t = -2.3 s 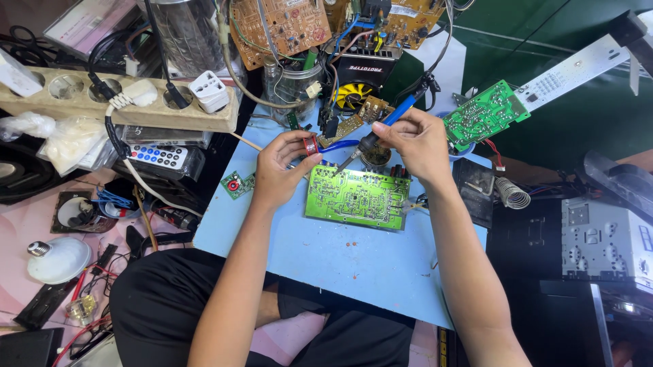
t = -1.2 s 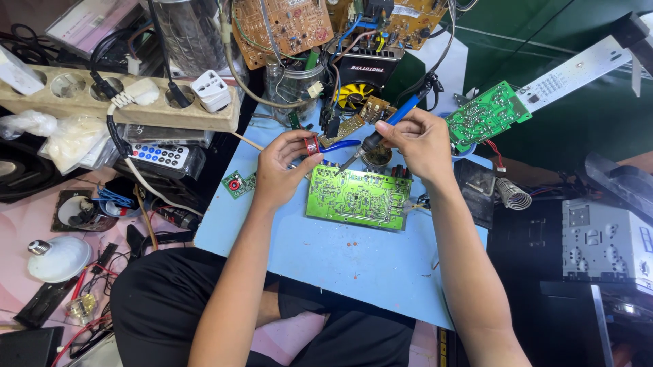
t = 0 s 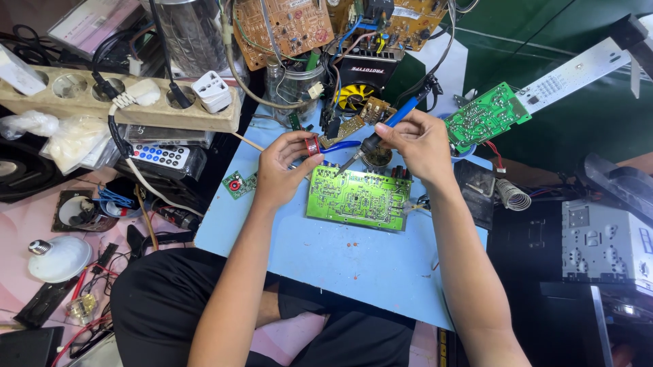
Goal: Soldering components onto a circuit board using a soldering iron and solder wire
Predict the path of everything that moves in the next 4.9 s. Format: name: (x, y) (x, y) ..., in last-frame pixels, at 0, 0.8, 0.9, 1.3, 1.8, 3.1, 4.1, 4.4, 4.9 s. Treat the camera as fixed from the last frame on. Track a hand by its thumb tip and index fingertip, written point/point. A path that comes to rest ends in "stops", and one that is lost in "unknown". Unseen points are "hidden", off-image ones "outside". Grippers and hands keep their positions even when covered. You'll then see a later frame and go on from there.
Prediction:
left hand: (326, 159)/(312, 136) (325, 159)/(311, 136) (325, 159)/(311, 136) (325, 159)/(311, 136) (325, 159)/(311, 136) (324, 156)/(310, 133) (317, 150)/(310, 130) (311, 151)/(306, 127) (311, 150)/(307, 134)

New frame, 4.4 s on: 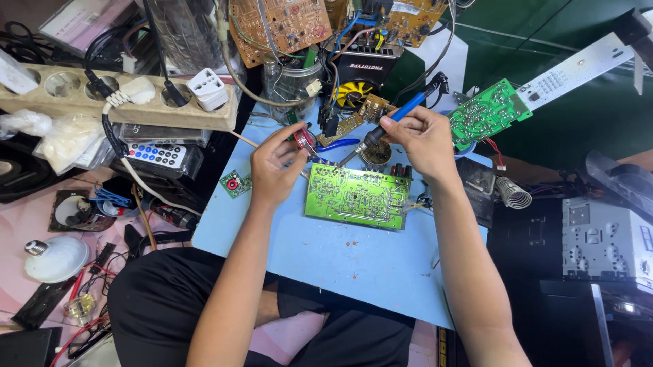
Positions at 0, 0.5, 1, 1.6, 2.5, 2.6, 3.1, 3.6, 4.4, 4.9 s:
left hand: (309, 149)/(303, 125) (308, 148)/(305, 132) (297, 140)/(303, 133) (302, 141)/(304, 130) (291, 135)/(300, 130) (289, 133)/(299, 127) (303, 143)/(296, 121) (314, 151)/(301, 130) (314, 149)/(304, 128) (321, 155)/(312, 135)

